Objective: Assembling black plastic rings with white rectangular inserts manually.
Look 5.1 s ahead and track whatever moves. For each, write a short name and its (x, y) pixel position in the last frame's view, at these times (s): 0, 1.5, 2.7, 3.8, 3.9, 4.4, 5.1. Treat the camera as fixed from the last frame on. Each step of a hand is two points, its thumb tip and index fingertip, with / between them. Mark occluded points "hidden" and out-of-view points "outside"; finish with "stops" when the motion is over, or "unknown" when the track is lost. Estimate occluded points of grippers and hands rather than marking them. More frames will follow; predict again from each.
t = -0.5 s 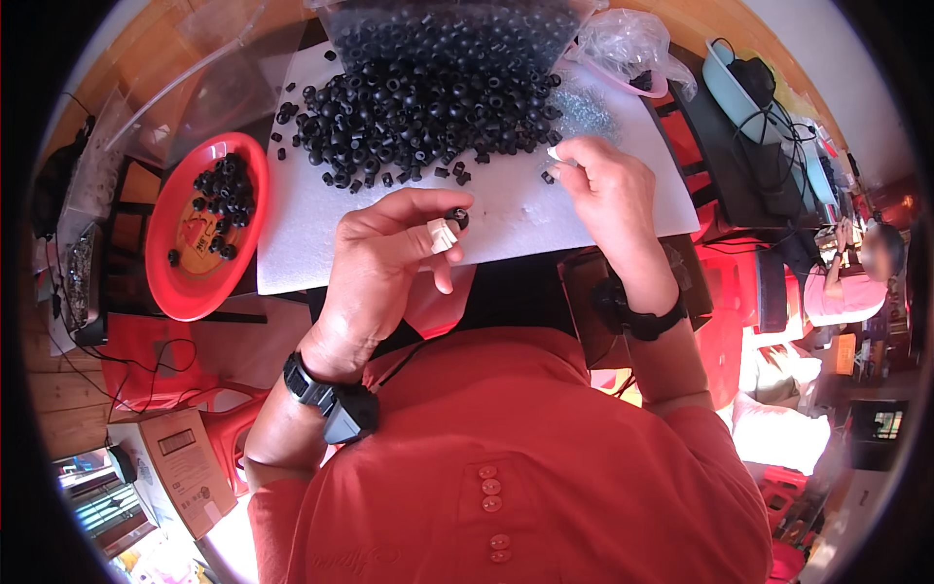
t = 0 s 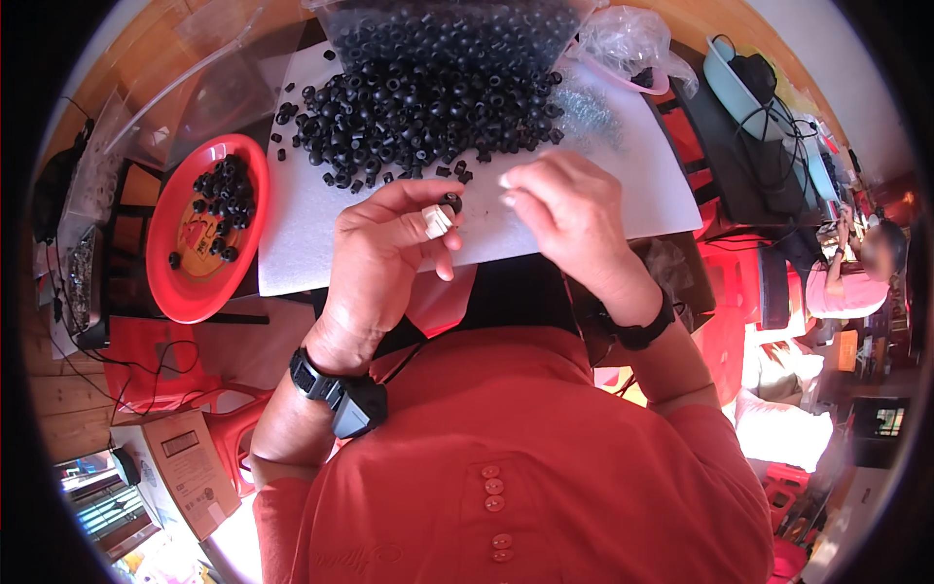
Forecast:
round black plastic ring: (451, 203) (422, 198) (429, 206) (467, 212) (467, 212) (468, 210) (463, 206)
small black plastic insert: hidden (472, 229) (481, 208) (472, 204) (473, 203) (474, 204) (467, 201)
left hand: (439, 209)/(455, 190) (405, 207)/(423, 181) (419, 213)/(432, 187) (460, 213)/(475, 191) (460, 213)/(475, 190) (464, 210)/(474, 194) (467, 209)/(472, 194)
right hand: (520, 185)/(524, 180) (484, 235)/(484, 223) (493, 211)/(489, 198) (485, 192)/(494, 186) (484, 192)/(494, 187) (479, 185)/(496, 190) (478, 193)/(485, 189)

